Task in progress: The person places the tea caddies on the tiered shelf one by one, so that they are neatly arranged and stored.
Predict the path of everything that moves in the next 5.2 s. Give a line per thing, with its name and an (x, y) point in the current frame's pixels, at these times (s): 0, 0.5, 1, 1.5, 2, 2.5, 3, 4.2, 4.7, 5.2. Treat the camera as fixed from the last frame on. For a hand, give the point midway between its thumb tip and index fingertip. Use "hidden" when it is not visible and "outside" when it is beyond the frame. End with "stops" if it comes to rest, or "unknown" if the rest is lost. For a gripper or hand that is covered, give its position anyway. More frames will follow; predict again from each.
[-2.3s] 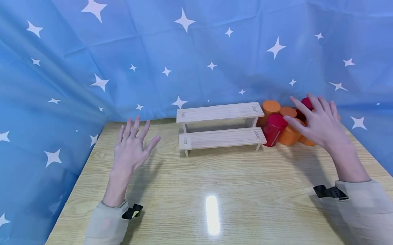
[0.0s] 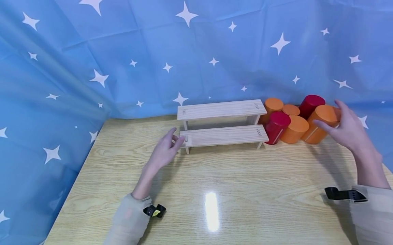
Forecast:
large tall orange tea caddy: (319, 124) (321, 124) (321, 124) (324, 123) (333, 113) (338, 105) (322, 104) (246, 123) (224, 129) (213, 130)
right hand: (332, 110) (330, 114) (331, 116) (335, 114) (345, 104) (353, 97) (333, 93) (253, 117) (229, 122) (216, 122)

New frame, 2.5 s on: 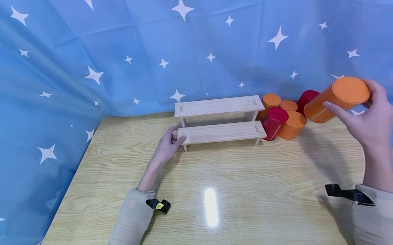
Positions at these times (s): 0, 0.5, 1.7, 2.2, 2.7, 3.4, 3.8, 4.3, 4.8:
large tall orange tea caddy: (336, 99) (320, 99) (244, 119) (222, 126) (211, 127) (199, 123) stops
right hand: (351, 91) (331, 88) (250, 113) (227, 118) (214, 119) (201, 116) (199, 114) (200, 113) (211, 110)

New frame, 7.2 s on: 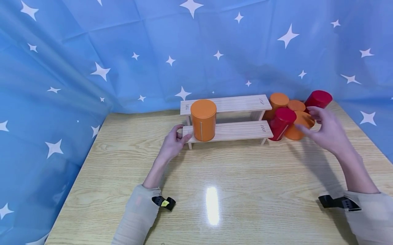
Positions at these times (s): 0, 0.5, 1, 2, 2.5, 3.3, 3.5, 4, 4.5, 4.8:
short wide orange tea caddy: (300, 126) (300, 125) (300, 126) (316, 114) (318, 109) (274, 116) (262, 120) (244, 127) (237, 129) (234, 127)
right hand: (308, 117) (307, 119) (306, 122) (327, 109) (329, 103) (284, 112) (271, 117) (251, 123) (243, 124) (240, 122)

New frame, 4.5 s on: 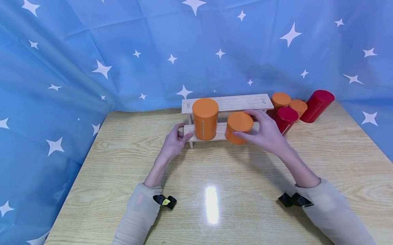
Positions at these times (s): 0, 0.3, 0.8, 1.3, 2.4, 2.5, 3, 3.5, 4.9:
red tea caddy with seam: (285, 121) (285, 121) (285, 121) (285, 121) (285, 121) (285, 121) (285, 121) (284, 124) (292, 116)
right hand: (245, 123) (242, 121) (239, 118) (239, 118) (267, 107) (270, 107) (284, 109) (288, 111) (299, 106)

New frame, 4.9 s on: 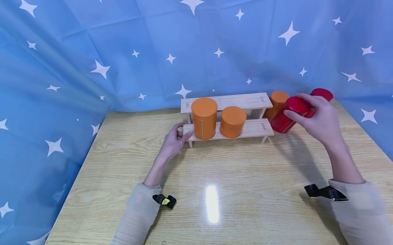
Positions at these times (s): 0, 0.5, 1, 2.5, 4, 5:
red tea caddy with seam: (290, 114) (282, 115) (265, 121) (258, 114) stops
red tea caddy: (319, 97) (319, 97) (319, 97) (319, 97) (319, 97) (315, 105)
right hand: (298, 104) (291, 104) (271, 111) (263, 104) (329, 89) (327, 93)

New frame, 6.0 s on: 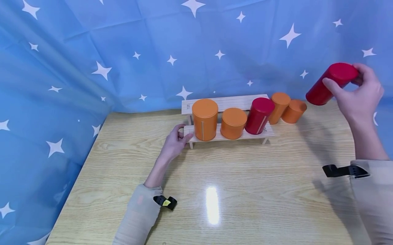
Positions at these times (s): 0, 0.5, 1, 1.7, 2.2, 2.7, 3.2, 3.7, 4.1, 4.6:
red tea caddy: (330, 84) (307, 70) (262, 69) (216, 81) (205, 89) (200, 91) stops
right hand: (346, 70) (320, 56) (272, 56) (222, 68) (209, 77) (202, 80) (211, 78) (236, 76) (261, 74) (291, 83)

